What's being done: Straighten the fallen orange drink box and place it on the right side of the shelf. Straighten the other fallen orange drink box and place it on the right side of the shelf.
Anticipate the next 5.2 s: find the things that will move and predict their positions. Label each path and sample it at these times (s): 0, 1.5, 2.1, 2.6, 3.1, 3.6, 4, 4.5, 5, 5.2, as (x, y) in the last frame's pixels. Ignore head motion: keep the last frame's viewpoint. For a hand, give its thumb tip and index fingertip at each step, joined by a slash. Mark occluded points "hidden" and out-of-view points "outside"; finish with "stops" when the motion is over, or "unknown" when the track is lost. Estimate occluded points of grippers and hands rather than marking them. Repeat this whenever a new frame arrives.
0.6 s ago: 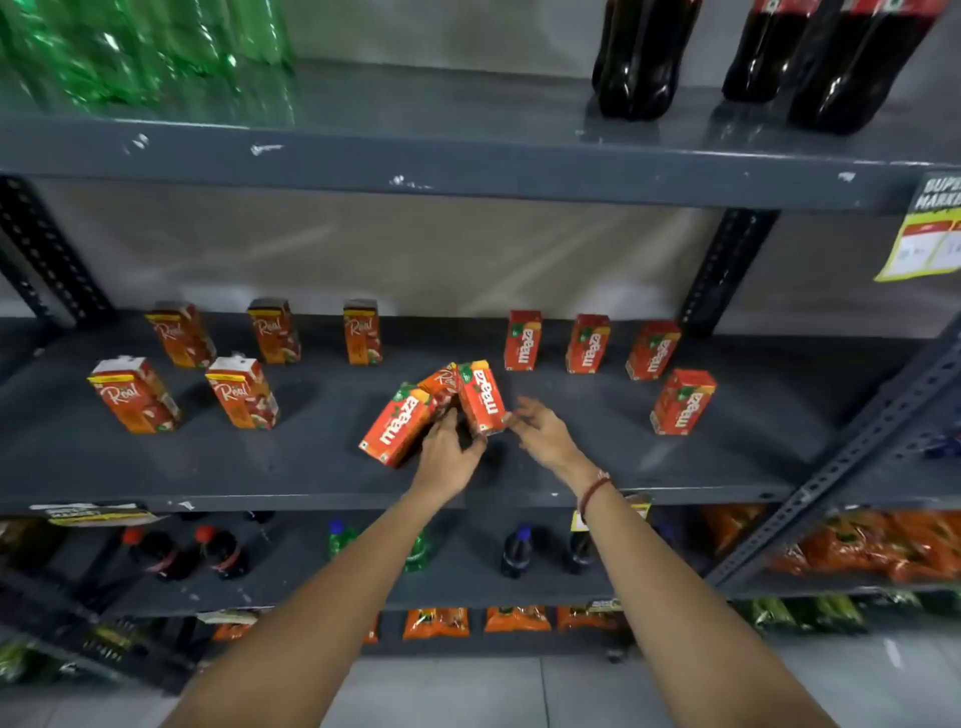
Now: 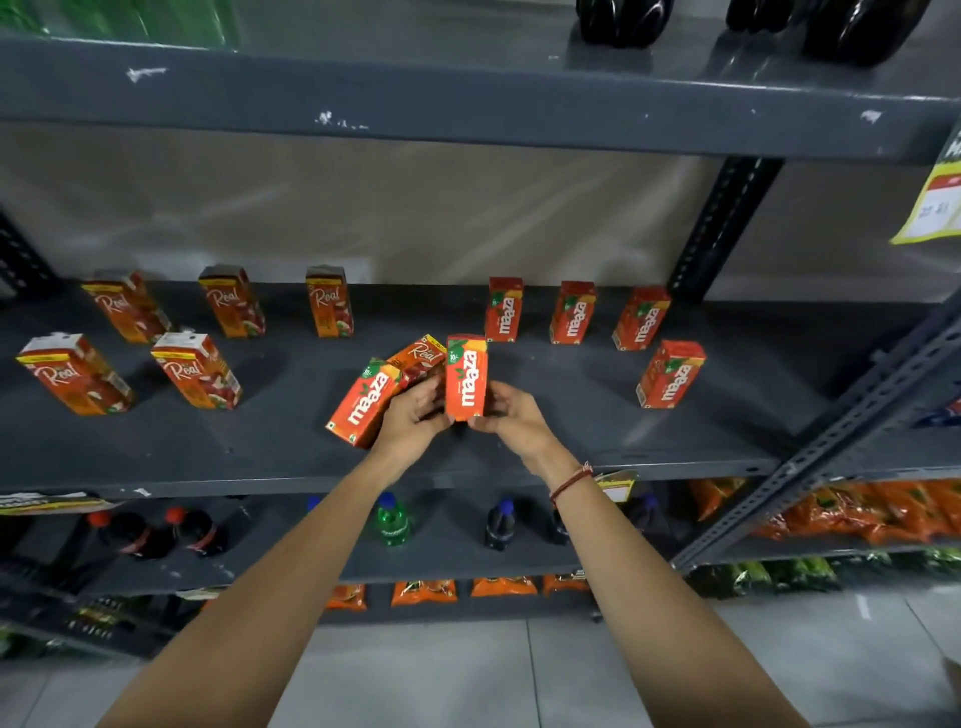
orange Maaza drink box: (466, 378) (587, 371) stops
orange Maaza drink box: (365, 402) (365, 402) (365, 402) (365, 403) (415, 385) (461, 392) (490, 380) (504, 364) stops
left hand: (455, 418)/(451, 376) (492, 436)/(477, 407) (454, 460)/(446, 436) (402, 479)/(404, 456) (402, 480)/(408, 452) (405, 474)/(405, 453) (404, 471)/(405, 452) (404, 471)/(406, 453) (394, 467)/(392, 447) (343, 447)/(331, 427)
right hand: (469, 425)/(471, 392) (588, 410)/(595, 386) (455, 395)/(466, 392) (363, 413)/(375, 408) (421, 400)/(432, 385) (474, 405)/(477, 387) (499, 398)/(507, 372) (513, 388)/(525, 356) (474, 395)/(482, 399) (401, 383)/(412, 397)

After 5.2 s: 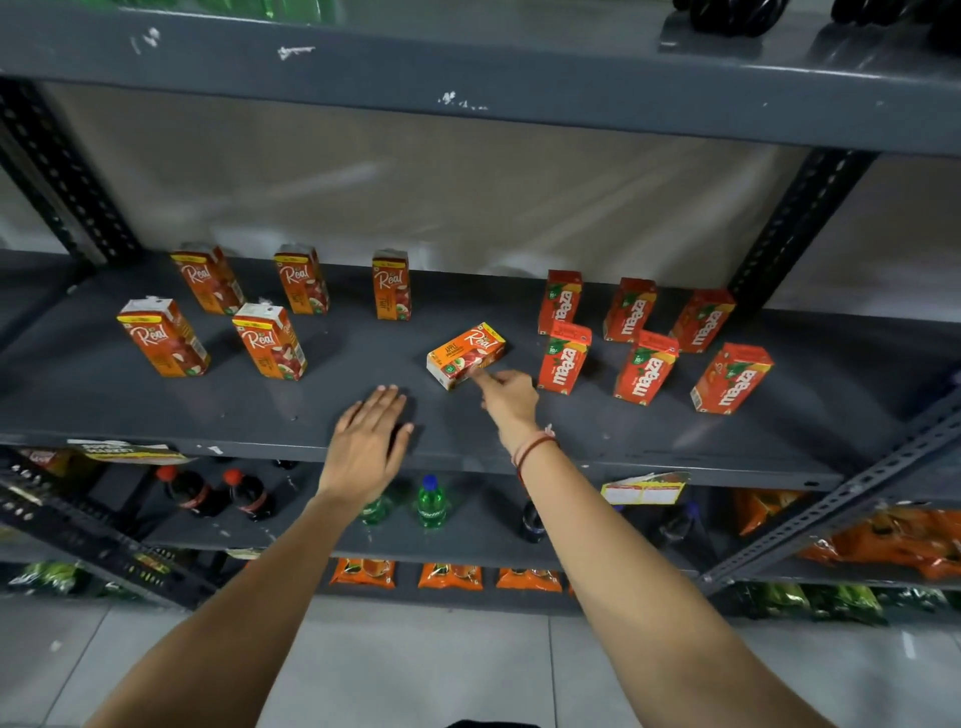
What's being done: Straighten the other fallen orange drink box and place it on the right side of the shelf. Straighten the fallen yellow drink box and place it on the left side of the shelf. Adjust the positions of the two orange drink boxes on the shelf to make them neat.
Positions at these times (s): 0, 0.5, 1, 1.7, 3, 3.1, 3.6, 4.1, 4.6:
yellow-orange Real drink box: (466, 354) (474, 348) (434, 354) (427, 352) (388, 347) stops
left hand: (411, 422)/(399, 402) (376, 421)/(366, 401) (375, 422)/(367, 402) (375, 421)/(367, 402) (373, 419)/(367, 401) (373, 419)/(367, 401) (374, 417)/(373, 401) (569, 410)/(533, 367) (590, 391)/(562, 374)
right hand: (469, 366)/(477, 381) (438, 348)/(499, 359) (414, 391)/(450, 366) (408, 389)/(442, 359) (379, 381)/(398, 356) (379, 381)/(399, 356) (410, 387)/(426, 359) (632, 402)/(668, 399) (626, 386)/(663, 381)

